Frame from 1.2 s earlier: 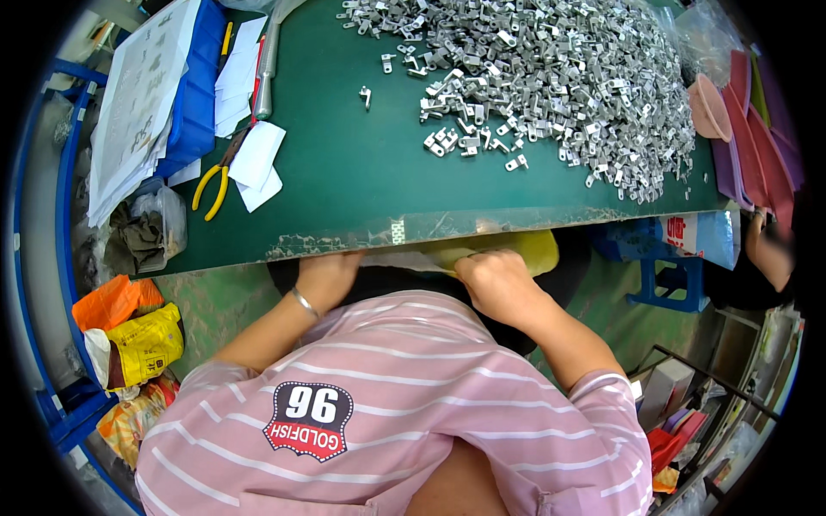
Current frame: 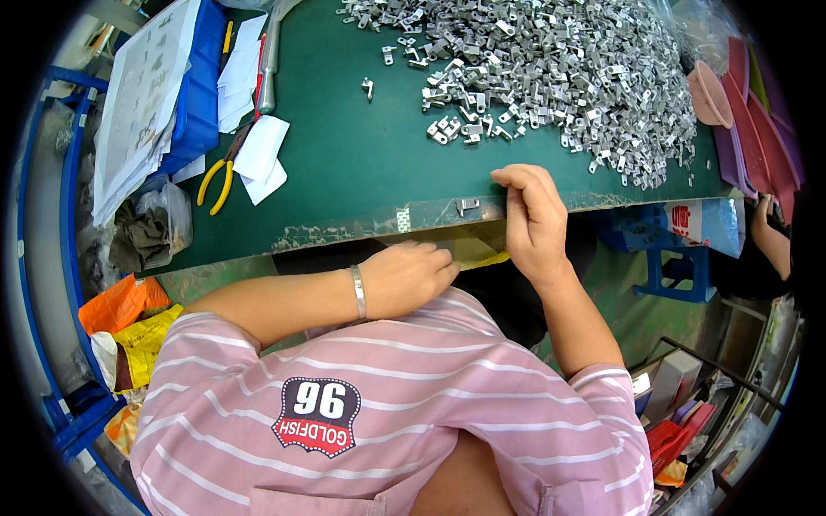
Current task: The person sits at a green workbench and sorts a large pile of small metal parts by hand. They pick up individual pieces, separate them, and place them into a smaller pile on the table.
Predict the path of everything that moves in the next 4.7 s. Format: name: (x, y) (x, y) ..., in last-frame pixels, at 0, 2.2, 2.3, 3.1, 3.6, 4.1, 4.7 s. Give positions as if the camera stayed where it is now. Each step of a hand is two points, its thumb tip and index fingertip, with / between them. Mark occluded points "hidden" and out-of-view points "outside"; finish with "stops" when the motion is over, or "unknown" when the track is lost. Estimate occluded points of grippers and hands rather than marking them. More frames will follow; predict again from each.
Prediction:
yellow plastic bag: (471, 248) (462, 251) (463, 251) (461, 243) (433, 248) (446, 256) (436, 260)
small bunch of metal brackets: (458, 129) (458, 129) (458, 129) (458, 129) (458, 129) (449, 189) (429, 200)
left hand: (433, 286)/(456, 268) (412, 223)/(413, 205) (411, 223)/(410, 205) (407, 271)/(412, 223) (364, 265)/(364, 264) (425, 301)/(434, 297) (423, 306)/(432, 305)
right hand: (509, 191)/(499, 174) (478, 271)/(475, 237) (481, 272)/(481, 233) (434, 218)/(427, 217) (452, 273)/(442, 258) (469, 207)/(474, 179) (437, 218)/(431, 194)

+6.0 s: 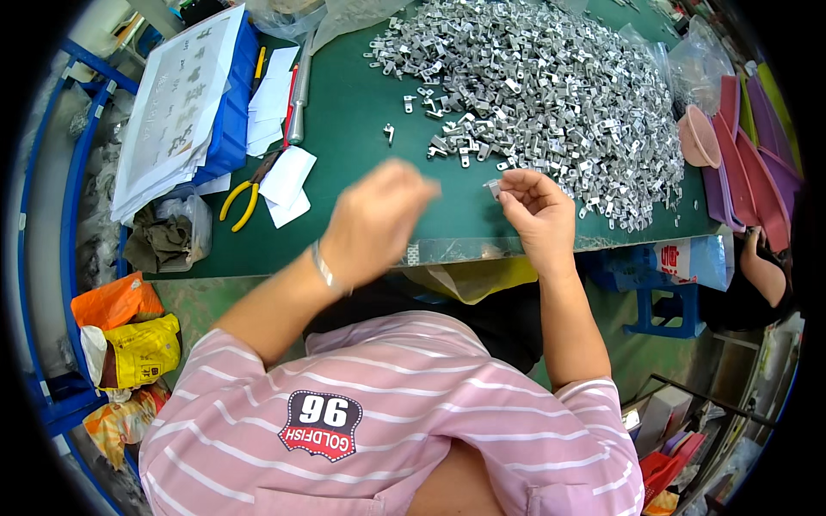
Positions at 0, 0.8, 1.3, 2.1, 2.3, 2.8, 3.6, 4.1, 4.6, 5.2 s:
small metal bracket: (493, 188) (443, 201) hidden hidden hidden hidden hidden hidden hidden hidden
small metal bracket: hidden (423, 183) (431, 229) stops
small metal bracket: hidden (452, 167) (452, 167) (452, 167) (451, 166) (456, 184) hidden hidden hidden hidden
left hand: (421, 213)/(434, 195) (421, 187)/(418, 182) (436, 202)/(437, 190) (435, 203)/(438, 188) (448, 173)/(448, 157) (443, 188)/(447, 180) (444, 173)/(451, 167) (445, 184)/(452, 173) (452, 196)/(454, 193) (466, 171)/(470, 154)
right hand: (502, 195)/(502, 173) (504, 155)/(509, 141) (466, 237)/(462, 221) (504, 203)/(499, 191) (514, 169)/(509, 156) (498, 227)/(497, 212) (506, 223)/(499, 206) (511, 200)/(511, 192) (512, 172)/(508, 156) (484, 172)/(487, 161)

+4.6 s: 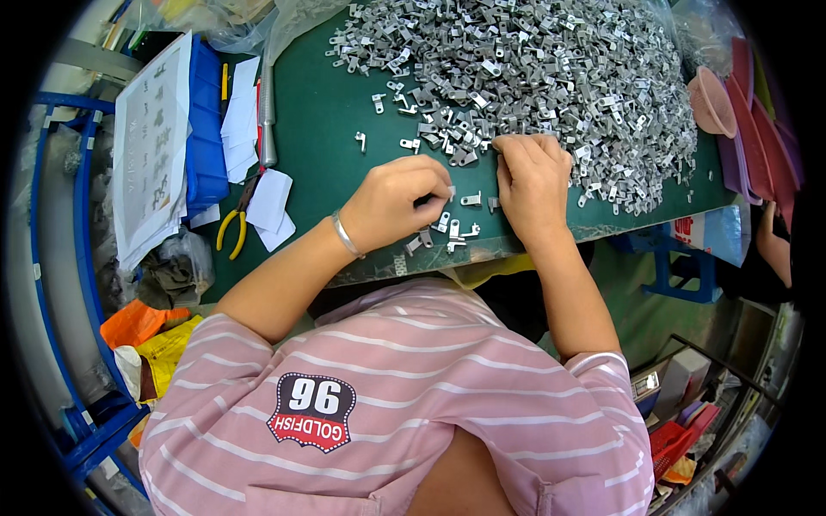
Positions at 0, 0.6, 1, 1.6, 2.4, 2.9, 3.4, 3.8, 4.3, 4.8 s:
small metal bracket: (361, 141) (361, 141) (361, 141) (361, 141) (361, 141) (361, 141) (361, 141) (377, 163) (398, 194) hidden
left hand: (439, 197)/(440, 195) (454, 164)/(455, 147) (446, 162)/(448, 153) (440, 186)/(443, 170) (411, 214)/(410, 207) (413, 152)/(416, 137) (396, 193)/(402, 181) (380, 151)/(379, 129) (396, 196)/(405, 182) (427, 126)/(425, 119)
right hand: (504, 161)/(498, 145) (474, 164)/(475, 153) (491, 174)/(492, 168) (493, 184)/(489, 173) (460, 174)/(459, 164) (446, 160)/(440, 152) (448, 199)/(443, 185) (428, 153)/(413, 142) (445, 196)/(433, 189) (473, 154)/(465, 147)

